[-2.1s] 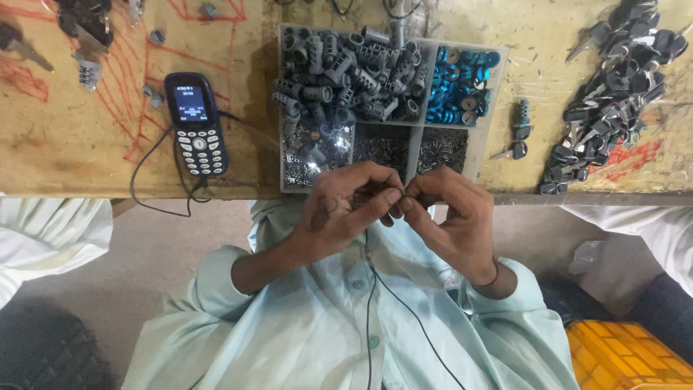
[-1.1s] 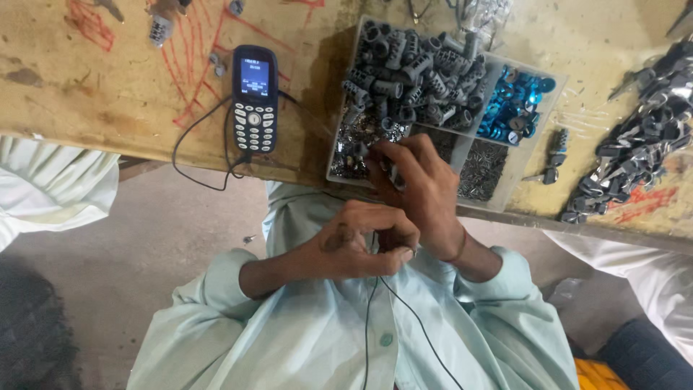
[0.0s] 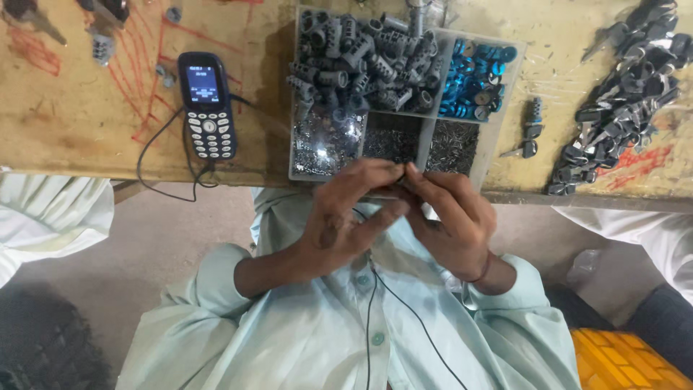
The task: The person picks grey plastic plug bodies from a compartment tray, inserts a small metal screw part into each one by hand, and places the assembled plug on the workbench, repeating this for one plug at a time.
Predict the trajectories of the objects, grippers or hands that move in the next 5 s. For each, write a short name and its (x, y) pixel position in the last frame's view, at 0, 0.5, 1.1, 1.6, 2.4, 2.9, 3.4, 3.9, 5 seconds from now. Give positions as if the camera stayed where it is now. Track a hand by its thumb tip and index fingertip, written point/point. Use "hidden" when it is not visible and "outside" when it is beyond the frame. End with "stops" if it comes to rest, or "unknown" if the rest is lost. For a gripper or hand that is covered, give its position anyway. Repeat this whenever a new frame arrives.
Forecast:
pair of black-headed keys on a ring: (530, 141) (530, 141) (530, 141) (530, 141) (551, 158) (432, 179) (469, 174) hidden hidden
grey lock plug with blue cap: (535, 110) (535, 110) (535, 110) (535, 110) (537, 124) (424, 140) hidden hidden hidden
grey lock plug: (396, 182) (402, 192) (407, 185) (408, 185) (414, 193) (404, 192) hidden hidden hidden
left hand: (393, 211)/(390, 182) (399, 197)/(400, 187) (400, 201)/(403, 194) (397, 206)/(397, 198) (419, 204)/(428, 178) (394, 196)/(409, 175) (382, 228)/(384, 222) (339, 165)/(337, 158) (390, 178)/(395, 162)
right hand: (408, 187)/(412, 166) (496, 81)/(500, 88) (432, 196)/(426, 177) (430, 186)/(436, 177) (529, 150)/(556, 150) (433, 195)/(453, 190) (429, 170)/(467, 106) (394, 168)/(401, 157) (415, 171)/(411, 166)

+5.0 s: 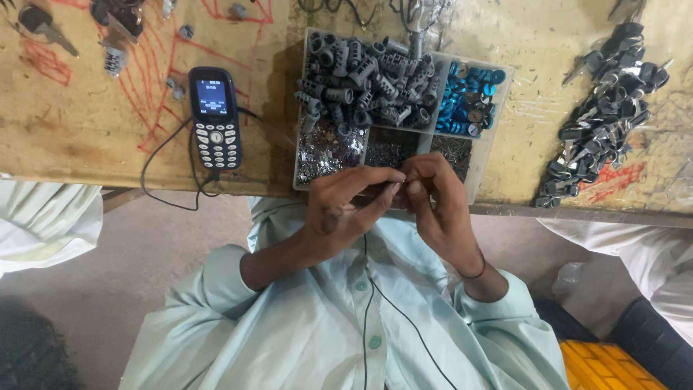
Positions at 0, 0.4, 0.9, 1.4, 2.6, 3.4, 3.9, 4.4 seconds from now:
grey lock plug: (396, 187) (401, 191) (398, 192) (393, 201) (400, 202) (395, 198) (402, 189) (397, 202)
left hand: (391, 189)/(396, 174) (385, 199)/(401, 183) (397, 192)/(397, 180) (393, 204)/(396, 199) (401, 207)/(402, 198) (396, 201)/(396, 193) (404, 189)/(407, 181) (398, 206)/(404, 196)
right hand: (413, 182)/(410, 178) (410, 183)/(411, 175) (408, 187)/(423, 178) (417, 207)/(423, 187) (468, 171)/(474, 162) (454, 172)/(455, 165) (411, 199)/(421, 190) (410, 203)/(411, 199)

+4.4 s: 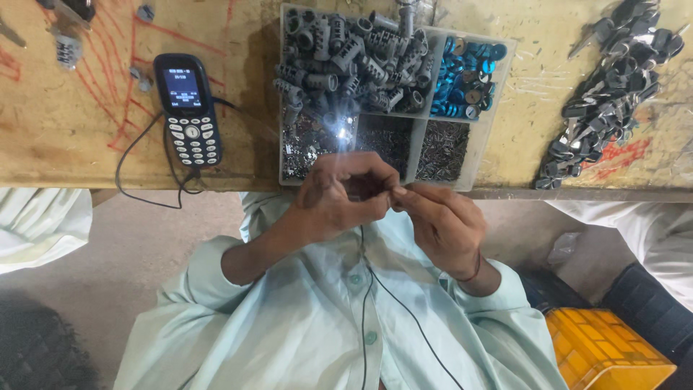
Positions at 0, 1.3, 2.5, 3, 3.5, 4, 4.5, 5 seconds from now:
grey lock plug: (390, 196) (386, 188) (402, 197) (400, 176) (409, 179) (412, 187) (399, 201) (390, 179)
blue metal cap: hidden hidden hidden hidden (452, 152) (426, 183) (404, 203) (400, 181)
left hand: (391, 200)/(397, 189) (387, 197)/(381, 195) (404, 213)/(408, 200) (394, 191)/(403, 182) (390, 193)/(408, 185) (401, 206)/(409, 201) (409, 222)/(424, 195) (402, 181)/(410, 171)
right hand: (404, 195)/(405, 191) (421, 195)/(400, 185) (462, 91)/(479, 81) (465, 91)/(473, 79) (459, 153)/(454, 134) (447, 194)/(438, 179) (417, 206)/(419, 183) (606, 60)/(611, 36)

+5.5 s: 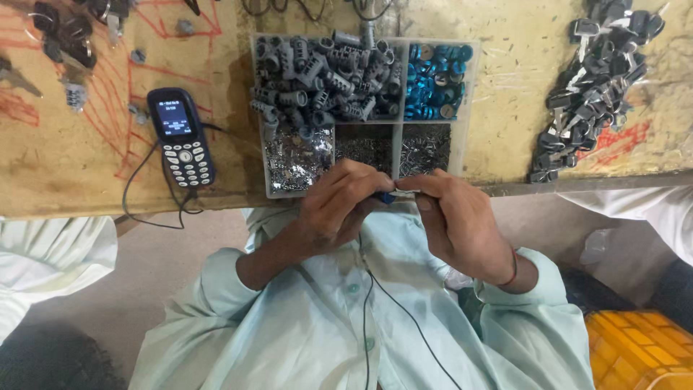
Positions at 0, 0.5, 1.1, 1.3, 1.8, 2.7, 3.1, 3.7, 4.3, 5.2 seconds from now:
grey lock plug: (379, 196) (391, 203) (478, 104) stops
blue metal cap: (387, 198) (398, 202) (482, 110) stops
pair of black-headed keys on a ring: (416, 194) (410, 204) (496, 122) stops
grey lock plug: hidden hidden hidden hidden hidden (367, 192) (369, 188) (384, 192) (385, 192) (362, 192)
left hand: (383, 200)/(383, 180) (393, 215)/(398, 186) (314, 181)/(309, 176) (315, 187)/(307, 181) (332, 184)/(332, 173) (366, 199)/(371, 189) (369, 189)/(373, 180) (379, 197)/(379, 189) (377, 195)/(385, 182) (358, 192)/(368, 186)
right hand: (426, 199)/(416, 184) (417, 224)/(406, 166) (368, 174)/(371, 164) (371, 171)/(371, 159) (370, 169)/(373, 162) (382, 183)/(381, 164) (419, 168)/(425, 158) (424, 169)/(428, 162) (399, 197)/(405, 188) (376, 202)/(372, 178)

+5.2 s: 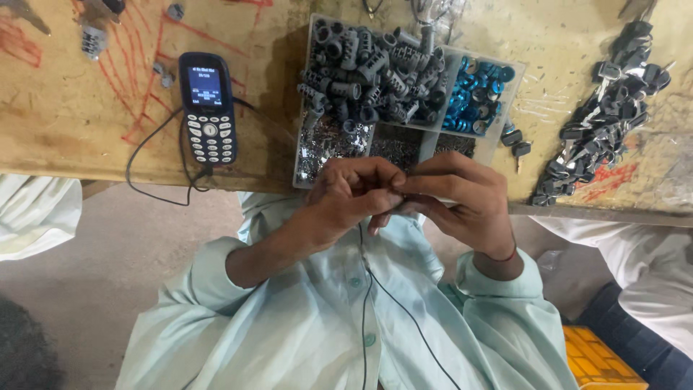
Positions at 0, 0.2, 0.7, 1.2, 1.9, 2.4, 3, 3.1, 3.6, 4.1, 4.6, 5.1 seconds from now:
grey lock plug: (508, 126) (508, 126) (508, 126) (508, 126) (508, 126) (508, 126) (508, 126) (508, 126) (508, 126) (508, 126) (535, 159) (430, 185)
blue metal cap: (509, 130) (509, 130) (509, 130) (509, 130) (509, 130) (509, 130) (509, 130) (509, 130) (509, 130) (509, 130) (543, 160) (432, 192)
pair of black-headed keys on a ring: (516, 143) (516, 143) (516, 143) (516, 143) (516, 143) (516, 143) (516, 143) (516, 143) (516, 143) (516, 143) (544, 180) (434, 206)
grey lock plug: (396, 195) (397, 201) (402, 203) (402, 200) (405, 192) (414, 191) (416, 191) (416, 195) (413, 216) (405, 236) (414, 209) (412, 211)
blue metal cap: hidden hidden hidden hidden hidden (471, 160) (427, 196) (425, 199) (413, 222) (411, 240) (424, 209) (419, 212)
left hand: (394, 195)/(403, 190) (394, 204)/(399, 196) (396, 205)/(402, 201) (402, 204)/(397, 200) (407, 200)/(411, 181) (403, 201)/(412, 198) (405, 215)/(416, 203) (406, 214)/(414, 206) (410, 230)/(433, 230) (397, 240)/(426, 224) (425, 218)/(433, 195) (412, 223)/(416, 211)
right hand: (406, 207)/(411, 183) (402, 208)/(410, 196) (445, 111)/(458, 96) (428, 195)/(425, 186) (426, 193)/(430, 169) (476, 162)/(475, 132) (435, 207)/(432, 190) (443, 208)/(434, 196) (418, 233)/(421, 179) (427, 246)/(422, 196) (542, 186)/(550, 176) (433, 215)/(465, 212)

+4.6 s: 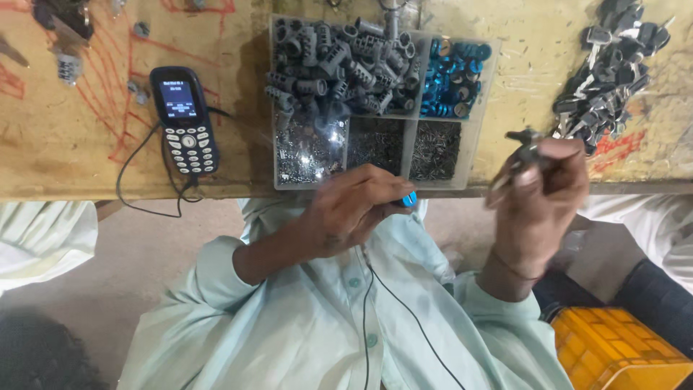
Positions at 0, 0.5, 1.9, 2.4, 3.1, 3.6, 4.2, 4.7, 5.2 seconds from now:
grey lock plug: (518, 136) (412, 174) (396, 155) outside outside outside outside outside hidden
blue metal cap: (526, 138) (415, 182) (401, 163) outside outside outside outside hidden hidden
pair of black-headed keys on a ring: (531, 158) (419, 196) (405, 181) outside outside outside outside hidden hidden
grey lock plug: (398, 200) (398, 203) (395, 200) outside outside outside outside outside hidden
blue metal cap: (409, 199) (405, 203) (403, 199) outside outside outside outside hidden hidden
grey lock plug: hidden hidden hidden hidden (336, 180) (381, 175) (389, 178) (396, 183) (392, 195)
left hand: (408, 208)/(409, 185) (397, 215)/(396, 202) (394, 214)/(385, 184) (337, 205)/(327, 192) (338, 182)/(335, 171) (372, 178)/(376, 157) (376, 181)/(385, 169) (378, 190)/(391, 176) (379, 197)/(385, 186)
right hand: (527, 164)/(537, 153) (418, 205)/(447, 199) (406, 203)/(420, 179) (446, 165)/(497, 88) (379, 166)/(387, 156) (399, 177)/(394, 181) (399, 176)/(388, 178) (405, 174)/(393, 175) (402, 192)/(394, 188)

